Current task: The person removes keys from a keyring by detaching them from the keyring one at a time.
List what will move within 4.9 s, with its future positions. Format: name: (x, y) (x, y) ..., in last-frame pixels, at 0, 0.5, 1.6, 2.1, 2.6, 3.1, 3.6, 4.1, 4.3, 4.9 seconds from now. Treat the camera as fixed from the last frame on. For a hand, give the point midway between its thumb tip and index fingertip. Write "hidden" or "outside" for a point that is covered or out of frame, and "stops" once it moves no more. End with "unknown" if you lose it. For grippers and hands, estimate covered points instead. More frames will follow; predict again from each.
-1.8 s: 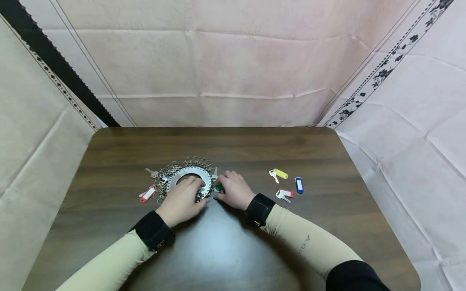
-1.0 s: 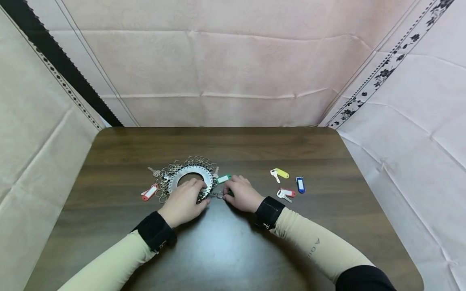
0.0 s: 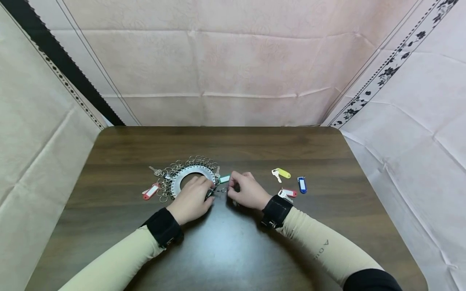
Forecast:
key with green tag: (234, 196) (233, 195) (229, 188) stops
left hand: (212, 193) (219, 190) (216, 184) (212, 182) (214, 182) (213, 182) (211, 186) stops
right hand: (229, 189) (225, 187) (222, 185) (218, 186) stops

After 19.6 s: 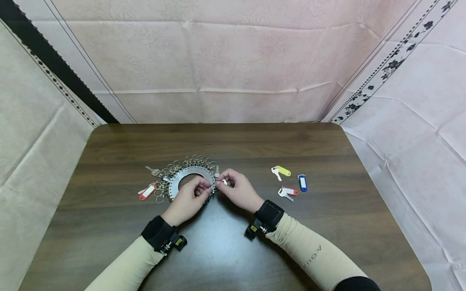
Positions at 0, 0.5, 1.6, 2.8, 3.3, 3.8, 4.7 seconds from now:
key with green tag: (225, 183) (225, 184) (225, 186) (225, 184) (226, 187) (228, 181) (299, 168)
right hand: (217, 184) (216, 184) (215, 188) (214, 186) (215, 188) (219, 183) (295, 160)

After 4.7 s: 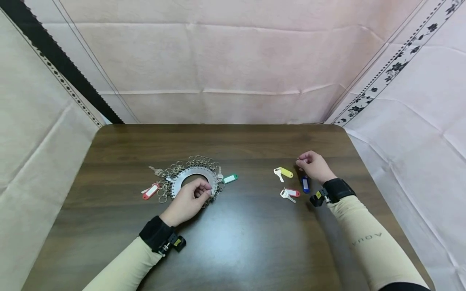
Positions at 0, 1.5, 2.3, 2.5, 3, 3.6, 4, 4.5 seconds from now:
left hand: (209, 191) (216, 184) (216, 186) stops
right hand: (297, 161) (230, 177) (220, 180) (223, 182) (225, 181) (224, 181) (221, 182) (216, 181)

